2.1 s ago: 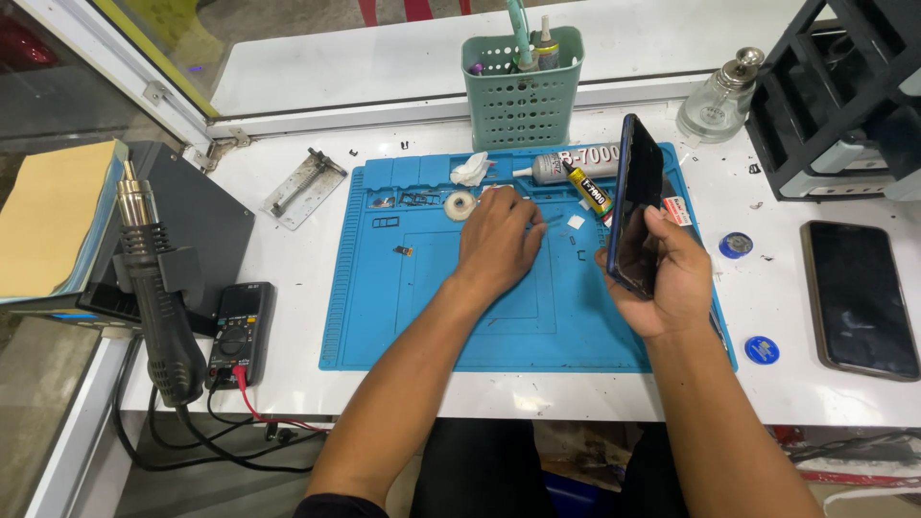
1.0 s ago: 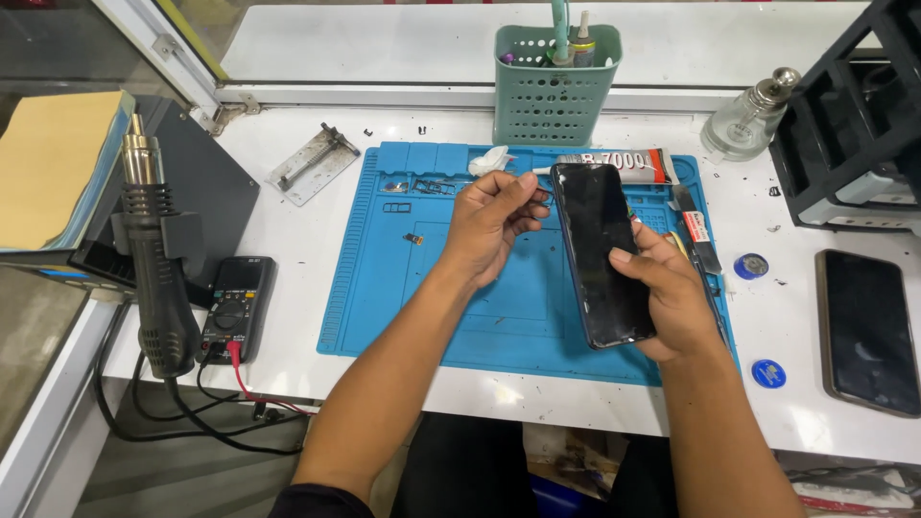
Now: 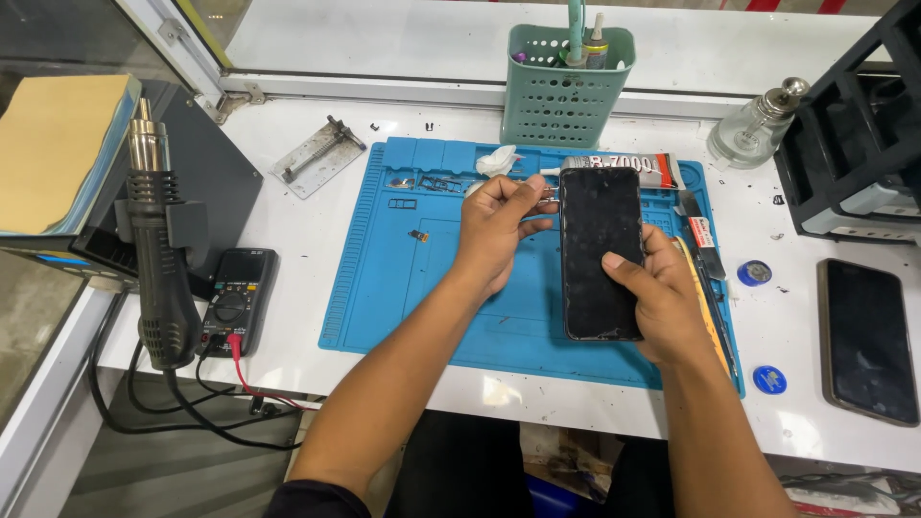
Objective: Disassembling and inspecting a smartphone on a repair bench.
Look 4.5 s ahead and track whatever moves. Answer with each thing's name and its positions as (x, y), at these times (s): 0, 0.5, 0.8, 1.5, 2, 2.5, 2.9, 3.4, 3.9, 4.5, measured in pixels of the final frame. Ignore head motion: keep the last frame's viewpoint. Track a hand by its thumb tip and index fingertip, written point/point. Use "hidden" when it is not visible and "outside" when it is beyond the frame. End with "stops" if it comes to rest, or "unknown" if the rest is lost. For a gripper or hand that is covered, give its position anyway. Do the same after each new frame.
dark blue smartphone: (602, 255) (598, 258) (593, 255) (599, 254) (601, 252) (600, 250) (628, 253) (628, 267) (625, 267) (619, 264)
black SIM card tray: (550, 194) (545, 201) (542, 197) (547, 198) (549, 198) (546, 197) (533, 180) (569, 200) (562, 202) (561, 202)
left hand: (540, 178)/(527, 206) (537, 181)/(522, 206) (533, 180)/(522, 206) (535, 180)/(526, 209) (536, 183)/(538, 203) (537, 182)/(537, 203) (526, 172)/(531, 179) (559, 205)/(566, 190) (555, 201)/(565, 196) (556, 208)/(561, 198)
right hand: (604, 257)/(607, 230) (601, 259)/(600, 230) (594, 260)/(594, 228) (600, 256)/(602, 222) (605, 255)/(606, 219) (603, 253)/(608, 216) (637, 256)/(624, 228) (644, 269)/(617, 249) (641, 275)/(612, 244) (630, 269)/(614, 235)

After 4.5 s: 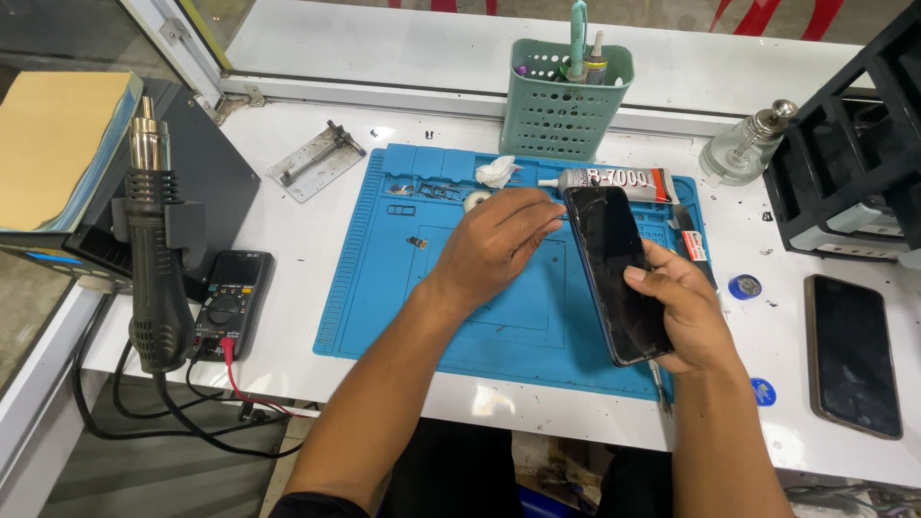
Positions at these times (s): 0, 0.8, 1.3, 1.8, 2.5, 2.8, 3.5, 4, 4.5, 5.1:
dark blue smartphone: (617, 275) (625, 289) (621, 294) (619, 304) (616, 320) (619, 331) (630, 295) (608, 284) (594, 284) (595, 285)
black SIM card tray: (564, 213) (559, 221) (550, 228) (526, 185) (519, 214) (536, 218) (570, 226) (555, 232) (542, 239) (541, 238)
left hand: (559, 218)/(565, 209) (546, 217)/(557, 203) (535, 219)/(549, 205) (518, 199)/(542, 166) (569, 267)/(527, 242) (566, 281)/(513, 247) (556, 227)/(574, 228) (549, 226)/(551, 239) (542, 236)/(534, 242) (537, 238)/(536, 242)
right hand: (629, 281)/(613, 246) (641, 284)/(625, 284) (636, 288)/(596, 278) (634, 299)/(618, 300) (631, 309)/(591, 299) (628, 322)/(569, 296) (646, 291)/(613, 265) (616, 282)/(595, 247) (598, 285)/(589, 245) (597, 287)/(598, 238)

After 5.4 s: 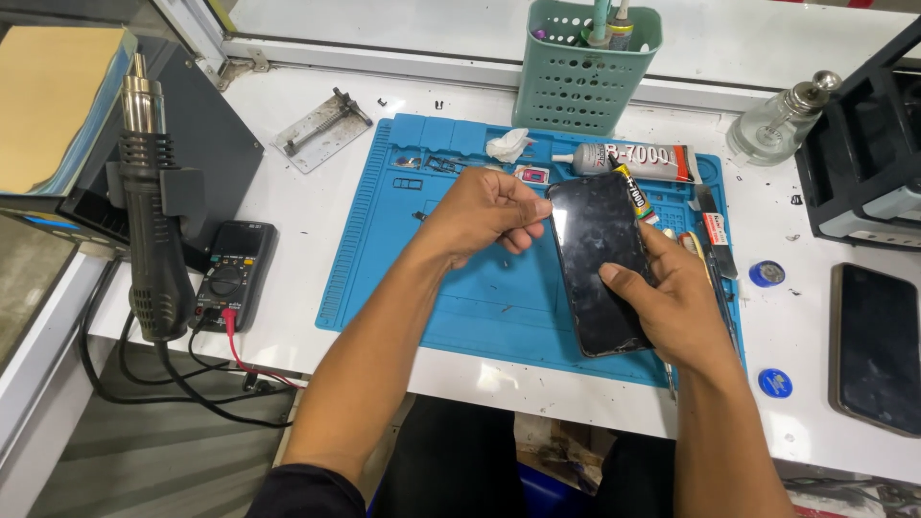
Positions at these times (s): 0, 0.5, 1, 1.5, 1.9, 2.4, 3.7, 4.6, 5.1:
dark blue smartphone: (603, 263) (624, 267) (623, 273) (617, 276) (613, 274) (616, 274) (581, 298) (583, 300) (587, 302)
left hand: (547, 208)/(543, 211) (551, 211)/(571, 187) (551, 227)/(581, 172) (556, 224)/(579, 174) (561, 219)/(574, 176) (566, 216)/(586, 166) (536, 221)/(577, 203) (539, 224)/(571, 211) (542, 226)/(576, 210)
right hand: (605, 267)/(611, 216) (627, 266)/(622, 216) (631, 275)/(619, 221) (627, 277)/(616, 220) (620, 277)/(609, 220) (627, 279)/(614, 225) (599, 302)/(566, 258) (593, 302)/(567, 270) (601, 298)/(568, 270)

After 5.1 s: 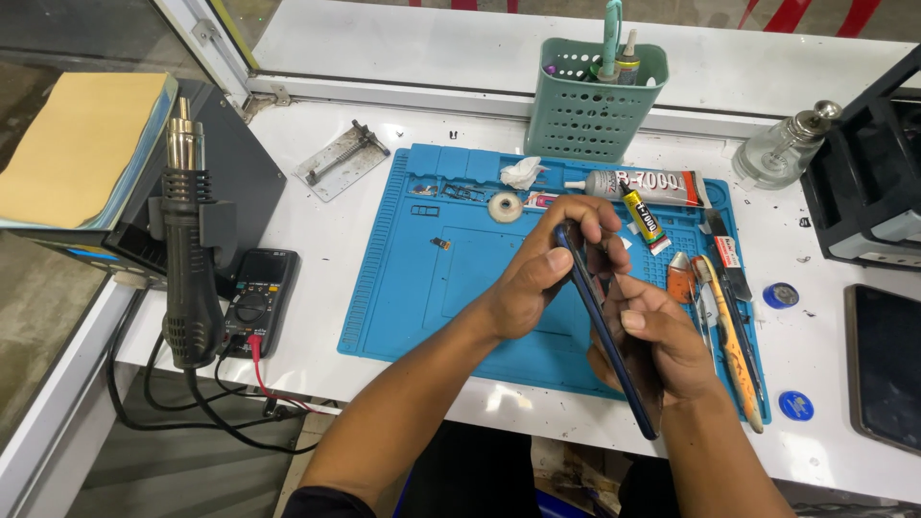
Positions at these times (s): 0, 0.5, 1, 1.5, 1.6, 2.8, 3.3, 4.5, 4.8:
dark blue smartphone: (610, 327) (618, 329) (706, 294) (827, 298) (800, 305) (650, 285) (665, 286) (667, 293) (671, 293)
black SIM card tray: hidden hidden hidden hidden hidden hidden (600, 236) (604, 253) (604, 257)
left hand: (567, 254)/(598, 238) (557, 250)/(613, 231) (642, 303)/(641, 217) (679, 357)/(696, 283) (667, 335)/(678, 258) (591, 227)/(581, 247) (591, 230)/(586, 246) (609, 243)/(601, 262) (604, 249)/(590, 263)
right hand: (623, 322)/(589, 294) (632, 323)/(592, 300) (726, 294)/(655, 261) (801, 264)/(741, 252) (816, 326)/(709, 257) (651, 292)/(655, 246) (675, 288)/(689, 247) (678, 299)/(704, 248) (684, 300)/(701, 252)

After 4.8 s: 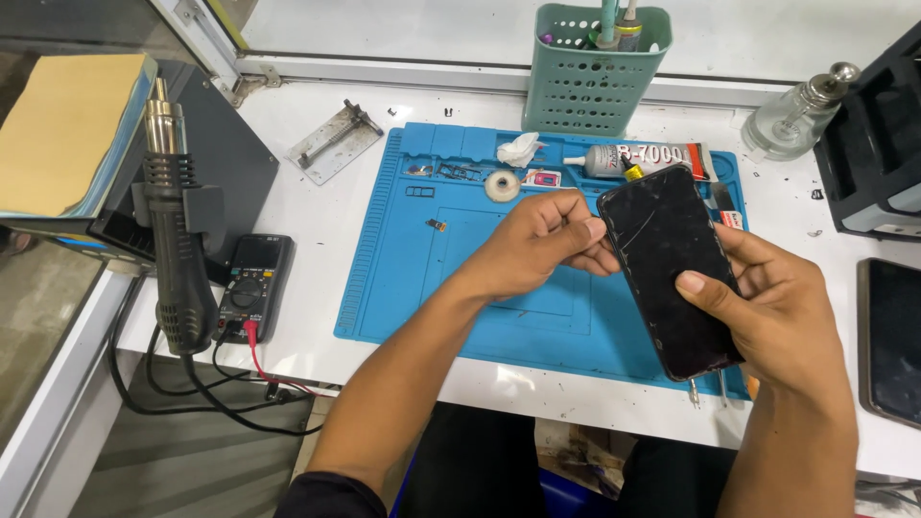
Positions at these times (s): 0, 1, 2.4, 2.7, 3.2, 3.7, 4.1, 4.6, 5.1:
dark blue smartphone: (673, 272) (738, 254) (743, 247) (747, 247) (732, 244) (742, 241) (740, 241) (712, 247) (676, 261)
black SIM card tray: (603, 236) (600, 192) (611, 200) (611, 200) (611, 200) (611, 200) (611, 200) hidden hidden
black SIM card tray: (420, 191) (420, 191) (420, 191) (420, 191) (426, 191) (430, 192) (428, 192) (624, 169) (608, 186)
left hand: (602, 227)/(588, 243) (584, 199)/(585, 213) (572, 197)/(571, 201) (515, 172)/(516, 183) (421, 189)/(422, 185) (419, 190)/(420, 187) (420, 192)/(416, 200) (621, 165)/(600, 166) (594, 179)/(583, 189)
right hand: (687, 279)/(706, 229) (742, 256)/(747, 218) (745, 253)/(758, 210) (750, 253)/(762, 211) (732, 249)/(745, 213) (740, 246)/(755, 210) (742, 246)/(753, 211) (722, 244)/(717, 213) (687, 254)/(674, 227)

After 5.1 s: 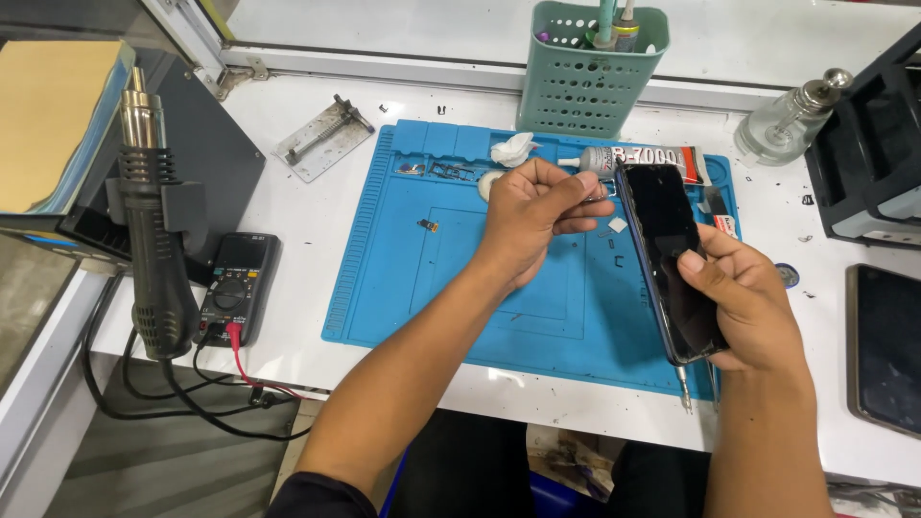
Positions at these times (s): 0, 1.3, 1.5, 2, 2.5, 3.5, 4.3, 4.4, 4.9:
dark blue smartphone: (671, 263) (662, 261) (662, 262) (659, 271) (643, 302) (625, 283) (556, 240) stops
black SIM card tray: (604, 187) (596, 195) (603, 205) (603, 210) hidden hidden hidden hidden hidden
left hand: (590, 179)/(578, 189) (582, 179)/(586, 199) (588, 197)/(594, 193) (599, 211)/(621, 179) (597, 241)/(645, 171) (594, 222)/(631, 179) (529, 177)/(573, 149) (522, 171)/(575, 148) (509, 176)/(593, 140)
right hand: (683, 257)/(669, 229) (666, 260)/(663, 225) (665, 262)/(662, 222) (663, 273)/(656, 221) (655, 302)/(624, 239) (635, 273)/(609, 249) (584, 298)/(586, 246) (579, 297)/(579, 251) (604, 277)/(594, 247)

